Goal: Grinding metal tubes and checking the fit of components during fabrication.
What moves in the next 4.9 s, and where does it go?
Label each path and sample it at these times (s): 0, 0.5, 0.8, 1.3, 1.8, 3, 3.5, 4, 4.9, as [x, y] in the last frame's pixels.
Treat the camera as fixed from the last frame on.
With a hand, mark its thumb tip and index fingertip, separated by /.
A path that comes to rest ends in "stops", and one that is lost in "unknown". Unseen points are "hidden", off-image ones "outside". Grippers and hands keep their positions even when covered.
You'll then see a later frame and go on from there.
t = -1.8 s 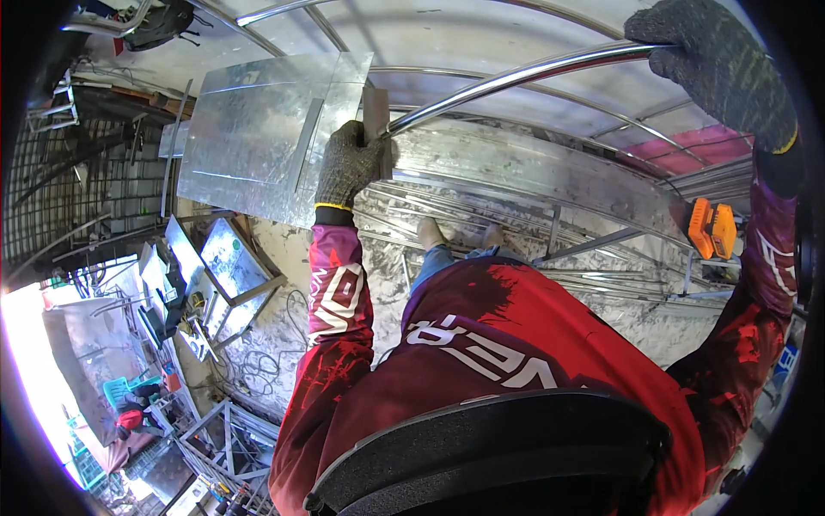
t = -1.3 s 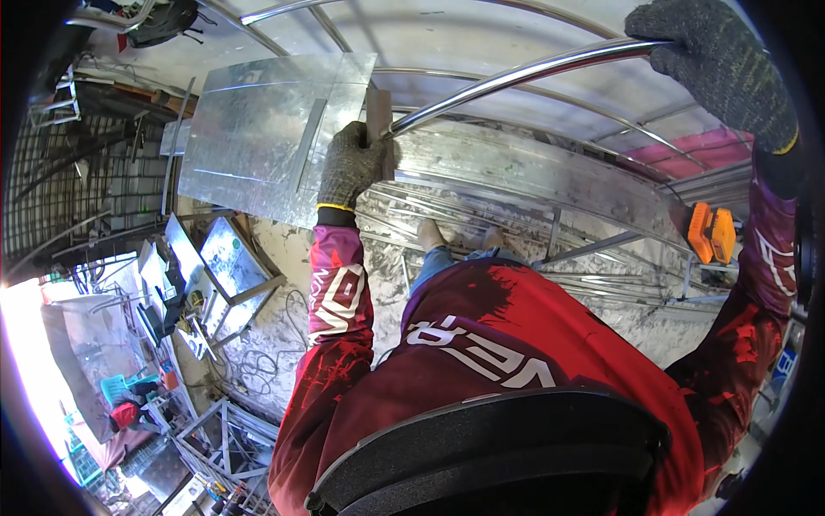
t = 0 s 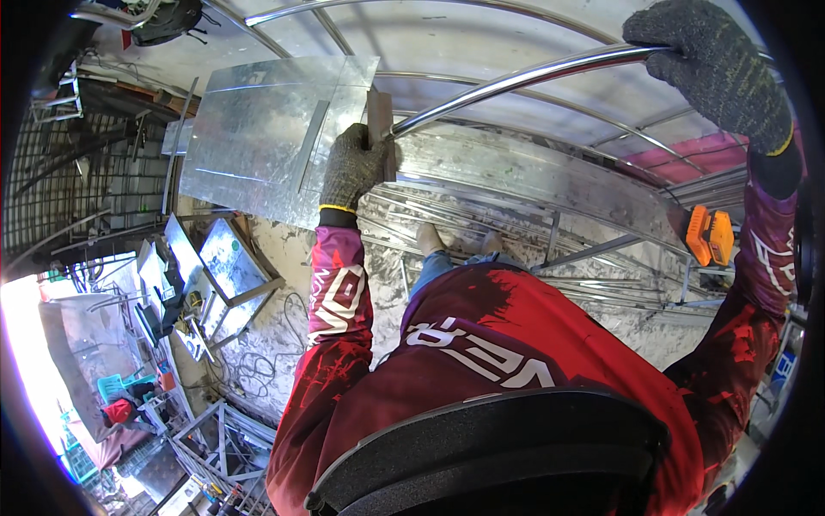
left hand: [386, 141]/[372, 142] [383, 141]/[372, 143] [385, 141]/[373, 142] [387, 140]/[374, 140] [385, 139]/[370, 140] [382, 138]/[371, 143] [378, 139]/[370, 140] [375, 138]/[370, 139] [369, 141]/[356, 142]
right hand: [645, 73]/[640, 39] [640, 68]/[635, 35] [639, 64]/[634, 32] [649, 60]/[642, 32] [645, 72]/[640, 46] [644, 74]/[635, 45] [642, 69]/[633, 40] [638, 72]/[629, 43] [643, 86]/[631, 58]

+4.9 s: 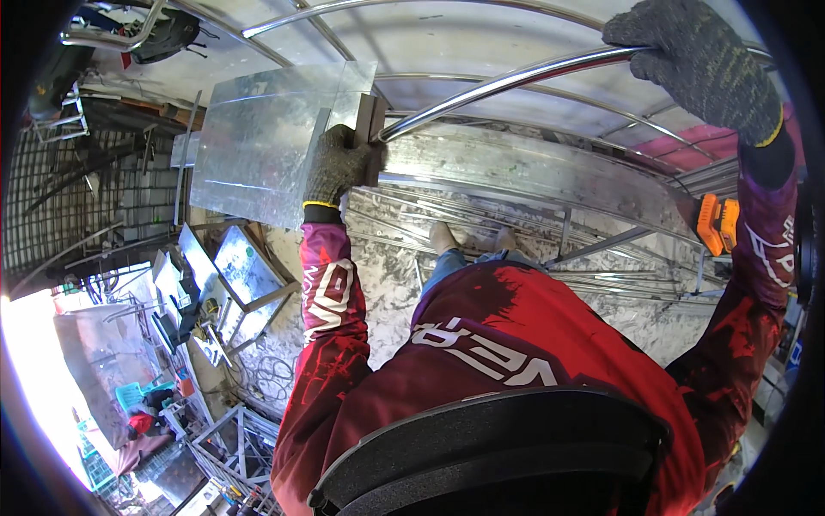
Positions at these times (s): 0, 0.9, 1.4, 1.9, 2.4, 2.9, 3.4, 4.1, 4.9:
right hand: [637, 72]/[623, 44] [634, 74]/[627, 43] [648, 87]/[641, 61] [650, 86]/[641, 58] [650, 89]/[639, 60] [650, 90]/[636, 60] stops

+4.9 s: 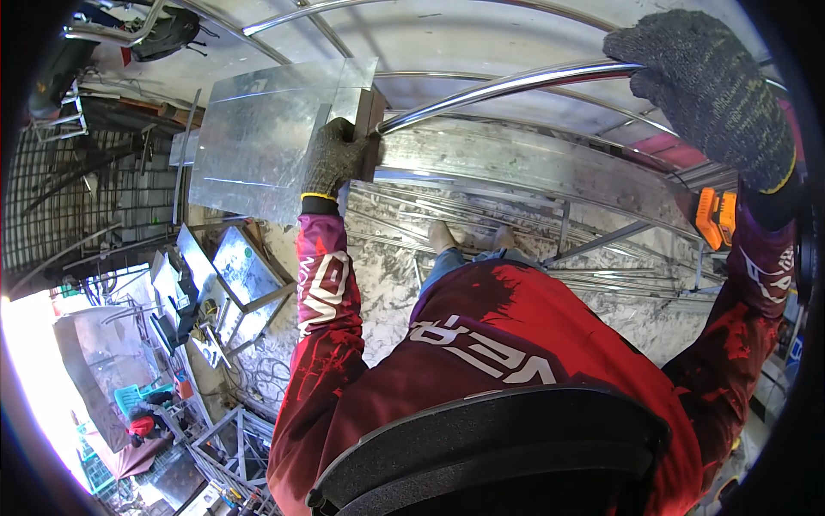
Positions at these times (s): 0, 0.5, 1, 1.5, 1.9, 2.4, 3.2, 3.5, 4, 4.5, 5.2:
long shiny steel tube: [557, 76] [557, 75] [556, 75] [561, 78] [556, 98] [543, 178] [536, 172] [543, 176] [571, 203] [567, 187] [593, 156]
left hand: [368, 137]/[355, 140] [366, 137]/[355, 140] [368, 137]/[356, 140] [371, 137]/[361, 142] [378, 136]/[363, 143] [373, 140]/[361, 145] [342, 125]/[326, 121] [403, 107]/[395, 88] [398, 94]/[402, 95] [517, 158]/[521, 160] [511, 125]/[510, 105]
right hand: [652, 83]/[629, 50] [652, 81]/[627, 47] [653, 82]/[626, 48] [656, 78]/[626, 49] [654, 111]/[635, 81] [615, 219]/[613, 195] [577, 240]/[579, 223] [585, 244]/[588, 228] [586, 255]/[588, 236] [583, 239]/[587, 224] [595, 188]/[600, 173]

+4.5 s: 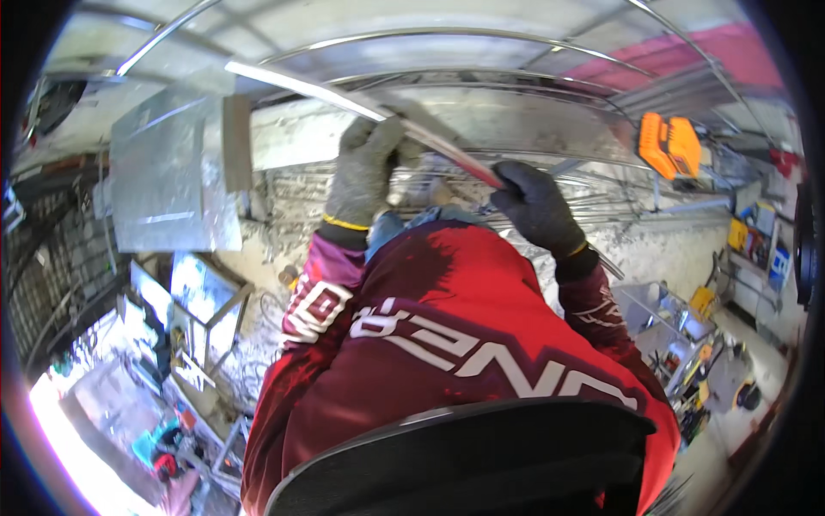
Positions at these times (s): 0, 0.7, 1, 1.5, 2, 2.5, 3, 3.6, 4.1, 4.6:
long shiny steel tube: [445, 147] [477, 102] [476, 105] [473, 101] [470, 97] [465, 95] [447, 92] [425, 92] stops
short brown metal channel: [237, 142] [237, 142] [237, 142] [237, 142] [237, 142] [237, 142] [237, 142] [248, 141] [256, 157] [271, 165]
left hand: [393, 121]/[402, 121] [382, 85]/[378, 63] [404, 88]/[409, 63] [408, 85]/[413, 60] [396, 88]/[398, 51] [396, 87]/[390, 43] [266, 202]/[256, 195] [253, 177]/[253, 171] [246, 205]/[246, 189] [258, 208]/[257, 191]
right hand: [495, 193]/[499, 174] [506, 130]/[509, 112] [507, 130]/[506, 110] [512, 135]/[514, 111] [505, 128]/[506, 100] [503, 123]/[503, 93] [354, 97]/[341, 82] [252, 93]/[246, 87] [274, 104]/[282, 100] [299, 110]/[300, 106]

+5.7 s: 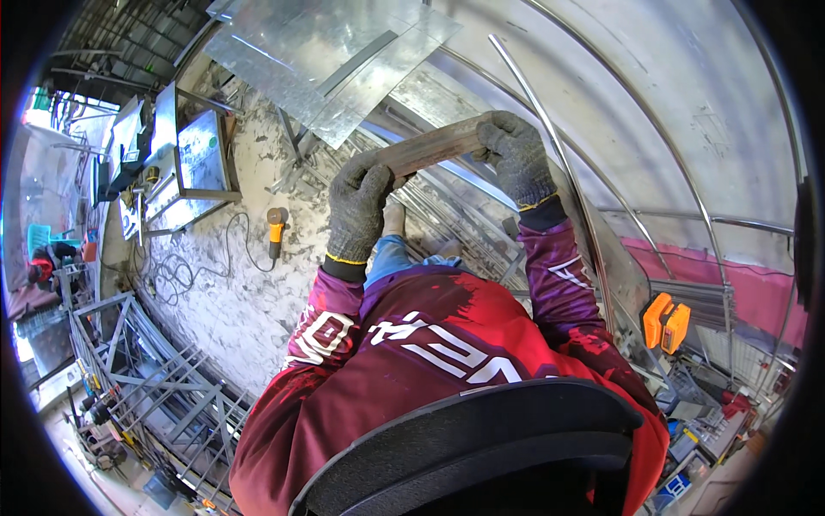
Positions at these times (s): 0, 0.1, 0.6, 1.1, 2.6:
short brown metal channel: [432, 147] [432, 147] [435, 144] [450, 157] [459, 192]
left hand: [383, 169]/[390, 158] [380, 168]/[387, 157] [390, 162]/[393, 148] [403, 174]/[407, 154] [428, 223]/[421, 220]
right hand: [484, 125]/[476, 125] [483, 126]/[476, 123] [485, 124]/[478, 123] [501, 136]/[493, 133] [491, 163]/[484, 159]

